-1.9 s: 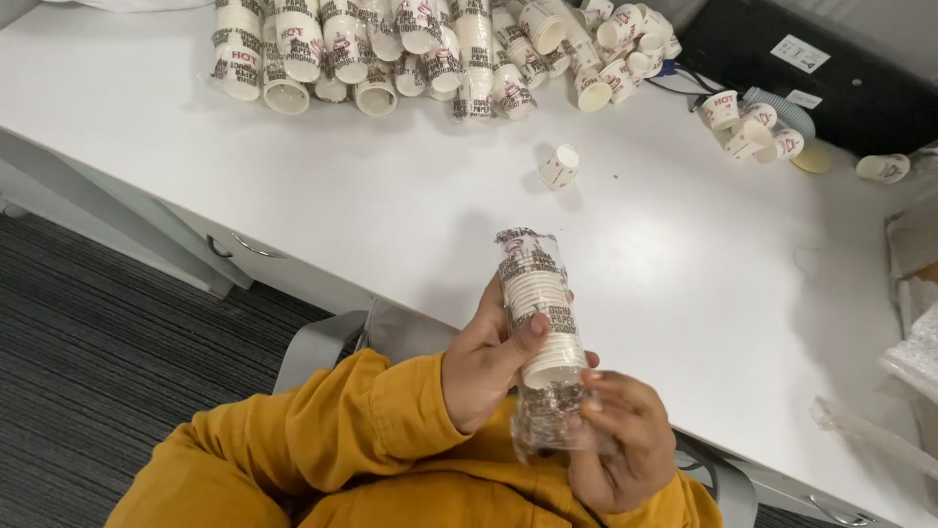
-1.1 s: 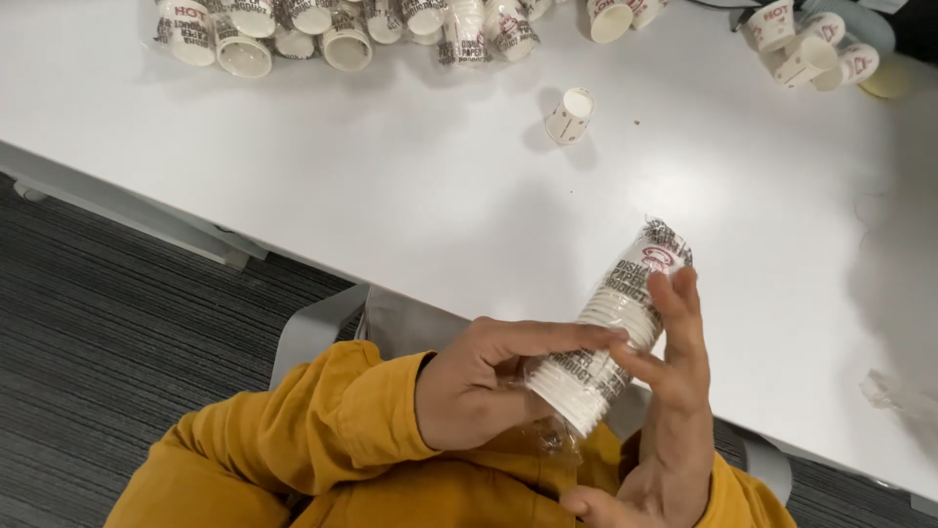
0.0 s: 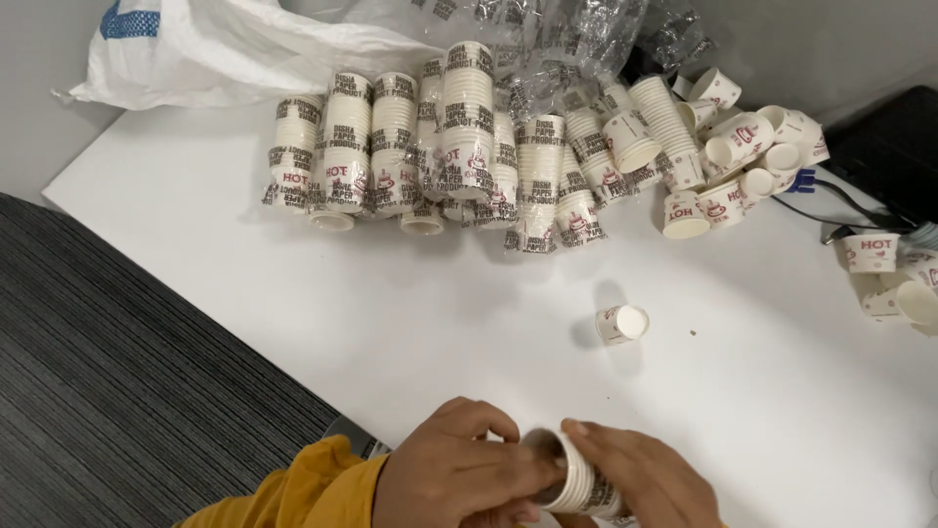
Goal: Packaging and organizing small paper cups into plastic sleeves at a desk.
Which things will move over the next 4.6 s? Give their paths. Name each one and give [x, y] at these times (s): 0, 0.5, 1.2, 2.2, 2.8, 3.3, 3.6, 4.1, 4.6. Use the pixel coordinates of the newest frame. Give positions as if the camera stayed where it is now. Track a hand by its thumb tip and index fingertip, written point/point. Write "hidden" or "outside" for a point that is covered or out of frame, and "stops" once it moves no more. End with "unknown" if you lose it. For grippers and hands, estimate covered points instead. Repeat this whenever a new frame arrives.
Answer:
stack of paper cups in plastic sleeve: [582, 477] [560, 383] [488, 261] [461, 132] stops
small white paper cup: [621, 324] [621, 324] [621, 324] [621, 324] [621, 324] [653, 407] [679, 481] [634, 475] [625, 466]
left hand: [540, 520]/[547, 475] [512, 393]/[521, 349] [454, 353]/[415, 222] [362, 142]/[343, 90] [549, 412]/[560, 355] [668, 447]/[692, 388] [680, 497]/[737, 479] [629, 496]/[672, 517] [670, 276]/[700, 236]
right hand: [560, 488]/[575, 427] [550, 462]/[597, 334] [508, 355]/[528, 266] [434, 219]/[447, 119] [777, 477]/[807, 446] [735, 511]/[765, 473] [698, 506]/[714, 471] [652, 502]/[668, 483] [723, 378]/[741, 348]

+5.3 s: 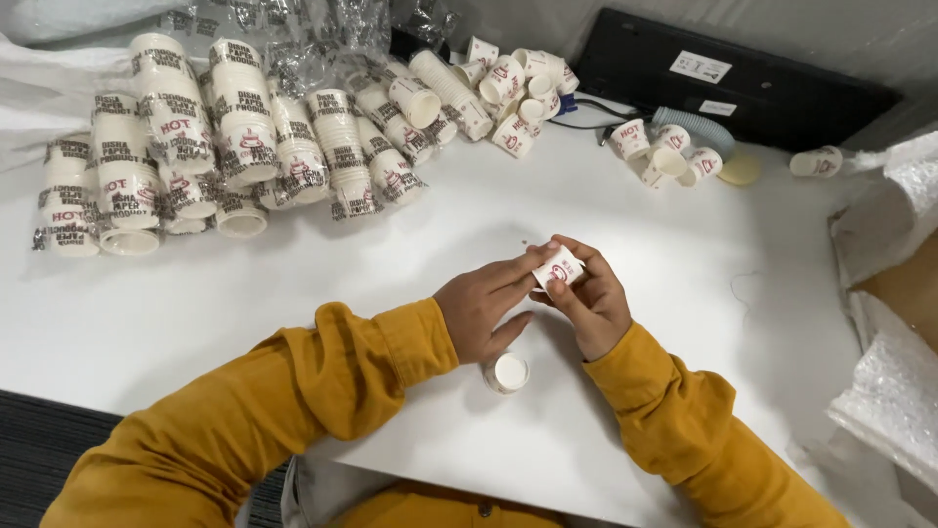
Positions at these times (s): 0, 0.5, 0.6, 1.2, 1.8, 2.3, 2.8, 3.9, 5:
small white paper cup: [507, 373] [507, 373] [507, 373] [507, 373] [511, 399] [500, 403] stops
small white paper cup: [557, 270] [544, 342] [545, 357] [528, 386] [517, 394] [506, 403] stops
left hand: [523, 316]/[538, 277] [522, 350]/[528, 319] [524, 364]/[528, 331] [513, 403]/[533, 370] [495, 403]/[516, 393] [491, 347]/[515, 326] [548, 14]/outside [578, 148]/[587, 127] [553, 178]/[567, 168]
right hand: [553, 282]/[553, 242] [551, 356]/[554, 310] [550, 375]/[549, 323] [543, 403]/[537, 350] [527, 422]/[524, 376] [589, 371]/[586, 301] [653, 132]/[680, 101] [612, 175]/[629, 128] [788, 162]/[817, 148]

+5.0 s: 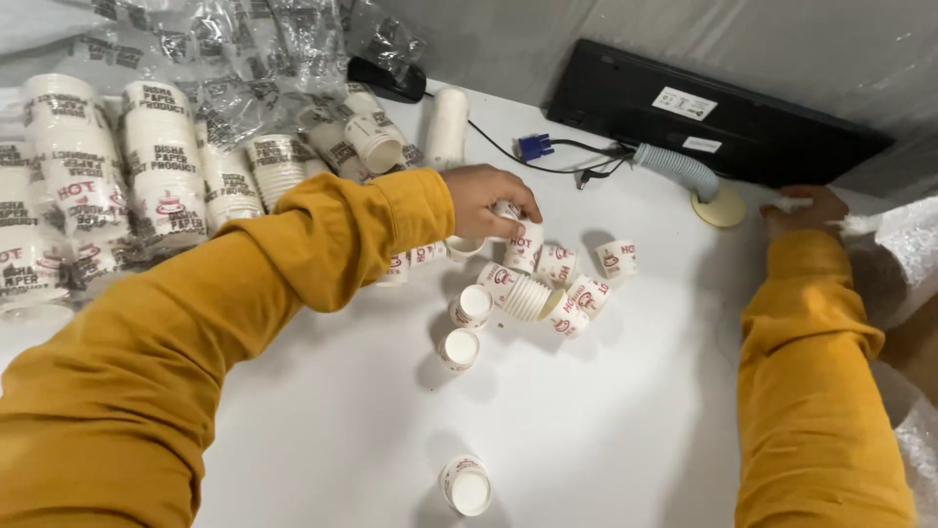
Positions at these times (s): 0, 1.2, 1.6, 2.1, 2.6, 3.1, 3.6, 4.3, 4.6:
small white paper cup: [463, 483] [463, 483] [463, 483] [463, 483] [463, 483] [485, 515] outside outside outside
small white paper cup: [469, 490] [469, 490] [469, 490] [469, 490] [469, 490] [493, 503] outside hidden hidden
small white paper cup: hidden hidden hidden [526, 350] [507, 438] [559, 467] [547, 493] outside outside
small white paper cup: [459, 349] [459, 349] [462, 355] [449, 399] stops
small white paper cup: [791, 207] [573, 231] hidden hidden hidden hidden hidden hidden hidden
small white paper cup: [471, 307] [471, 307] [454, 304] [439, 339] [401, 424] stops
small white paper cup: hidden [535, 243] [530, 274] [522, 328] stops
left hand: [521, 232]/[536, 220] [472, 316]/[468, 243] [454, 408]/[447, 297] [454, 449]/[445, 379] [468, 505]/[480, 469] outside/[515, 527] outside/[476, 513] outside outside
right hand: [760, 202]/[788, 188] [561, 243]/[570, 214] [549, 271]/[539, 251] [540, 386]/[541, 343] [503, 479]/[518, 443] [556, 518]/[551, 456] outside/[544, 477] outside/[519, 507] outside

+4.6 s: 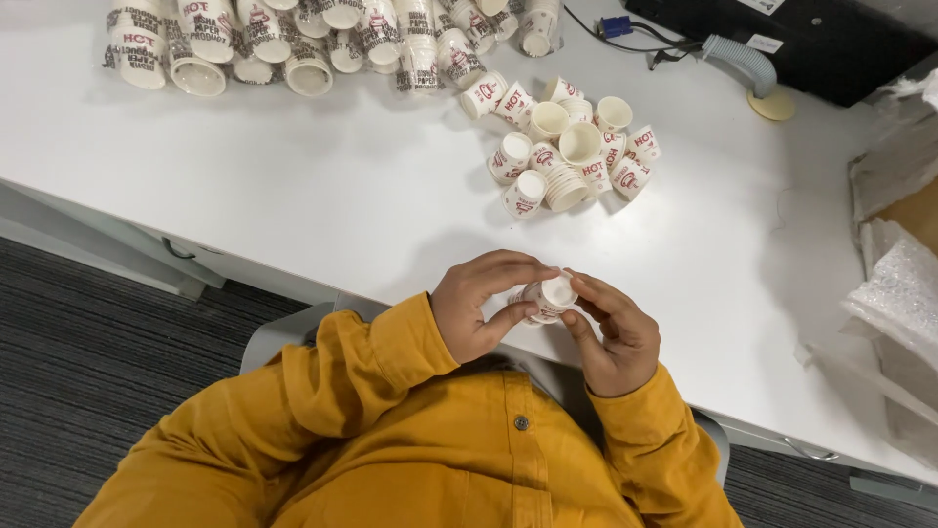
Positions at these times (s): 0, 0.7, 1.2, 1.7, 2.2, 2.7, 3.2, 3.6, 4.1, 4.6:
small white paper cup: [526, 192] [526, 192] [515, 187] [519, 215] [551, 285] [548, 294] [543, 296] stops
small white paper cup: [580, 144] [580, 144] [580, 144] [580, 144] [580, 144] [580, 144] [580, 144] [580, 144] [580, 144] [587, 174]
short stack of nested paper cups: [558, 177] [558, 177] [558, 177] [558, 177] [558, 177] [558, 177] [558, 177] [558, 177] [536, 164] [536, 160]
left hand: [533, 309]/[557, 271] [519, 315]/[550, 288] [507, 230]/[509, 167] [514, 233]/[518, 189] [523, 282]/[551, 268] [524, 293]/[553, 277] [504, 293]/[542, 284] [520, 222]/[533, 162] [525, 225]/[523, 176] [522, 215]/[522, 188]
right hand: [569, 315]/[576, 281] [551, 325]/[558, 298] [548, 240]/[548, 198] [543, 242]/[540, 205] [565, 303]/[576, 267] [558, 314]/[574, 274] [550, 324]/[563, 281] [551, 212]/[568, 163] [592, 192]/[609, 164] [578, 195]/[617, 174]

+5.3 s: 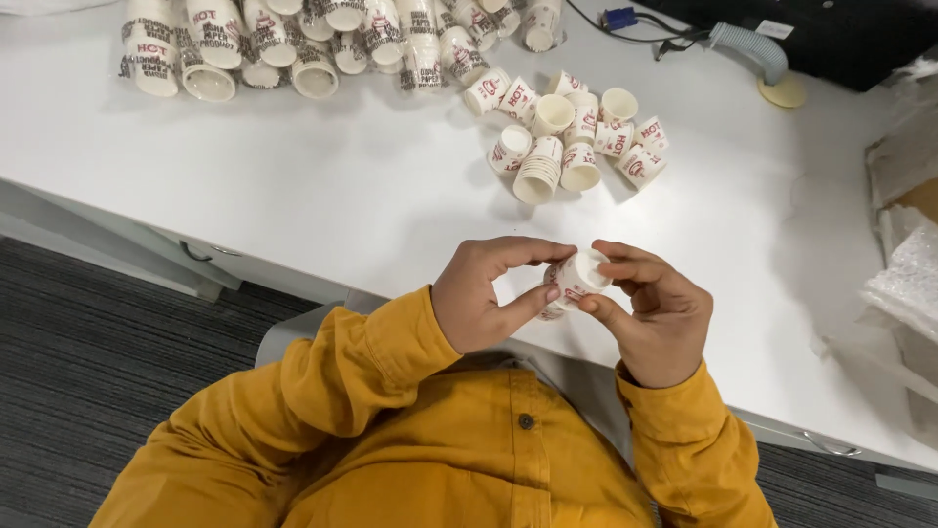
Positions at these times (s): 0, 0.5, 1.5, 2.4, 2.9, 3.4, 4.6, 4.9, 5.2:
small white paper cup: [577, 276] [566, 294] [554, 306] [555, 296] [555, 296] [555, 296] hidden hidden hidden
short stack of nested paper cups: [539, 170] [539, 170] [539, 170] [546, 161] [534, 208] [541, 186] stops
small white paper cup: hidden hidden hidden hidden [563, 188] [623, 222] [573, 293] stops
left hand: [551, 291]/[569, 251] [545, 307]/[568, 264] [532, 321]/[550, 284] [551, 215]/[542, 172] [540, 232]/[529, 182] [541, 205]/[542, 163] [547, 301]/[565, 263] stops
right hand: [581, 301]/[602, 269] [589, 311]/[589, 281] [569, 330]/[566, 294] [556, 224]/[559, 193] [559, 210]/[576, 169] [631, 228]/[652, 201] [581, 316]/[603, 276] [577, 317]/[597, 277] [574, 319]/[595, 282]

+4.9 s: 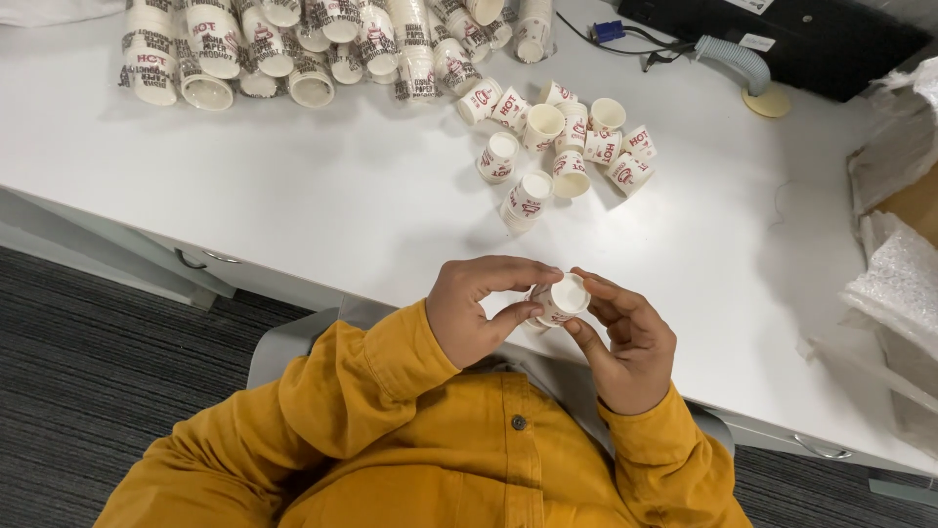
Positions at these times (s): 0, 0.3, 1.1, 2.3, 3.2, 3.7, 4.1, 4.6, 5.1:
short stack of nested paper cups: [525, 201] [525, 201] [525, 201] [520, 222] [529, 206] stops
small white paper cup: [561, 299] [560, 301] [546, 305] [540, 303] hidden hidden hidden hidden hidden
small white paper cup: hidden hidden hidden [602, 242] [593, 283] [574, 284] [562, 292] [551, 299] [543, 299]
left hand: [539, 306]/[557, 272] [534, 306]/[558, 277] [518, 308]/[545, 284] [554, 274]/[544, 190] [555, 302]/[567, 280] [550, 298]/[563, 271] [535, 297]/[567, 269] [529, 306]/[542, 294] [510, 229]/[501, 157]
right hand: [569, 323]/[588, 284] [566, 325]/[586, 288] [553, 332]/[570, 296] [612, 248]/[634, 214] [622, 285]/[623, 263] [586, 307]/[598, 263] [568, 318]/[581, 272] [554, 327]/[561, 299] [586, 235]/[589, 201]

